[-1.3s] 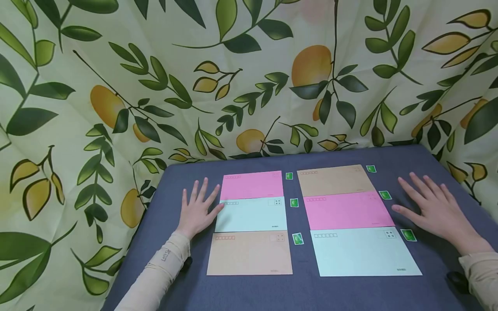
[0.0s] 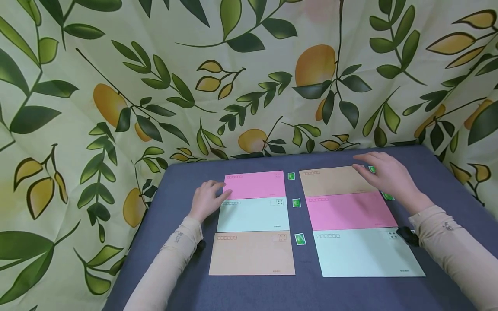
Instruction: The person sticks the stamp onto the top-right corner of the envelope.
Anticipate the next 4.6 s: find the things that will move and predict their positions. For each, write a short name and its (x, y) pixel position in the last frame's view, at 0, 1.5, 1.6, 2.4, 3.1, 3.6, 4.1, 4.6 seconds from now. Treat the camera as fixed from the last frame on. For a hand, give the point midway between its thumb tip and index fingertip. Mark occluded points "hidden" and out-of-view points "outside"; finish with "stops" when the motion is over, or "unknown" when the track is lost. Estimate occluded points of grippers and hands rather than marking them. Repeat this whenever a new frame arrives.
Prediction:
green postage stamp: (291, 176) (291, 176) (291, 176) (290, 177) (275, 174) stops
right hand: (360, 165) (298, 172) (296, 174) (295, 175) (281, 169) (280, 169) stops

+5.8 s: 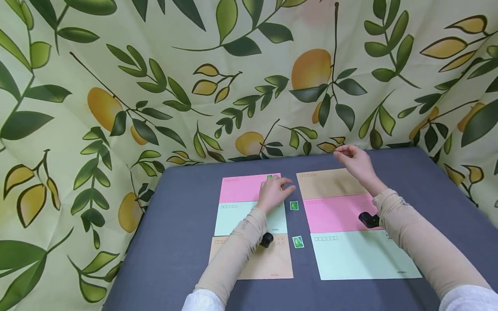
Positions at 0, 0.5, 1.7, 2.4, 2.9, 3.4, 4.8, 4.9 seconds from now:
green postage stamp: (369, 171) (369, 171) (367, 168) (350, 170) stops
left hand: (296, 186) (310, 187) (312, 188) (312, 188) (312, 188) (310, 186) (267, 190) (261, 192)
right hand: (340, 152) (377, 158) (377, 166) (359, 169) (360, 170) (357, 173) (314, 176) (309, 179)

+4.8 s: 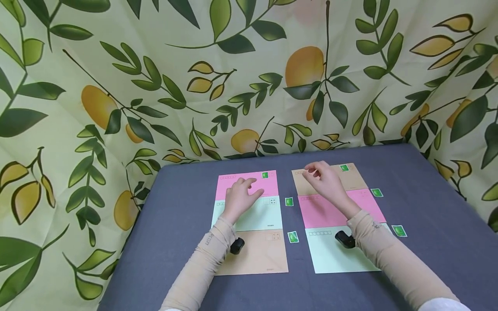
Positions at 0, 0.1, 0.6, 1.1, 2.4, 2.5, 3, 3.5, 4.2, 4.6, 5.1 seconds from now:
green postage stamp: (289, 202) (289, 202) (289, 202) (288, 202) (288, 202) (288, 203) (288, 203) (283, 198) (268, 200) stops
left hand: (262, 186) (256, 188) (234, 204) (222, 212) stops
right hand: (308, 173) (303, 176) (290, 193) (289, 197) (292, 203) (291, 204) (293, 201) (286, 196) (272, 197) stops

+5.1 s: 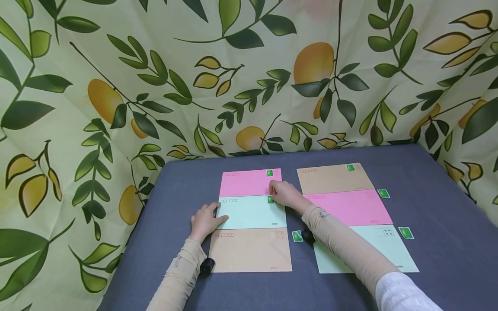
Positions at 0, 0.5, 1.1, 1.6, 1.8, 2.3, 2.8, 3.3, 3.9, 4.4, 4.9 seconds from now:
left hand: (225, 212) (225, 212) (224, 210) (228, 202) (234, 199) (260, 191) (295, 191) (318, 201) (320, 212) (319, 216) (319, 218)
right hand: (273, 197) (274, 200) (274, 199) (273, 195) (275, 193) (293, 185) (323, 179) (356, 181) (387, 188) (393, 192) (394, 192)

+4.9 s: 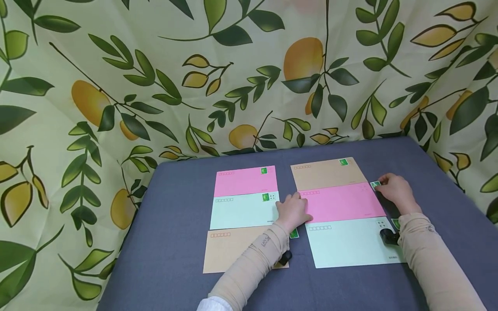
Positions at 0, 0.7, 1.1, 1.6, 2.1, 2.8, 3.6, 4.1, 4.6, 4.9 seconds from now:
green postage stamp: (375, 185) (379, 187) (369, 183) (357, 188) stops
left hand: (313, 214) (314, 212) (314, 211) (314, 211) (314, 211) (314, 211) (312, 211) (304, 208) (284, 213) (274, 221)
right hand: (386, 185) (389, 186) (379, 180) (367, 184) (367, 184) (364, 188) (361, 187) (353, 183) (335, 191) (321, 200)

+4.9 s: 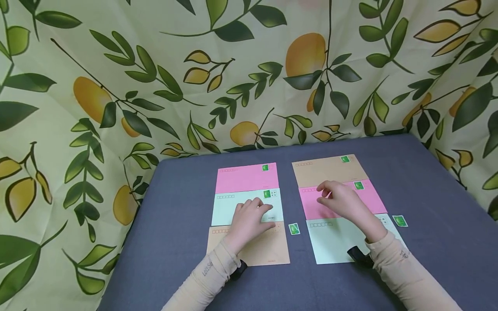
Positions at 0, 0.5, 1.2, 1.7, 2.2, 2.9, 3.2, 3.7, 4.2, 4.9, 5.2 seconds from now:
green postage stamp: (294, 229) (294, 229) (293, 227) (294, 230) (289, 233) (270, 229) stops
left hand: (276, 218) (254, 238) (235, 248) (222, 248) (222, 249) (221, 247) (221, 248) (222, 248) (219, 246) (247, 223) (273, 215)
right hand: (322, 197) (299, 216) (294, 229) (299, 229) (292, 231) (274, 227) (272, 226) (272, 227) (271, 230) (293, 211) (324, 201)

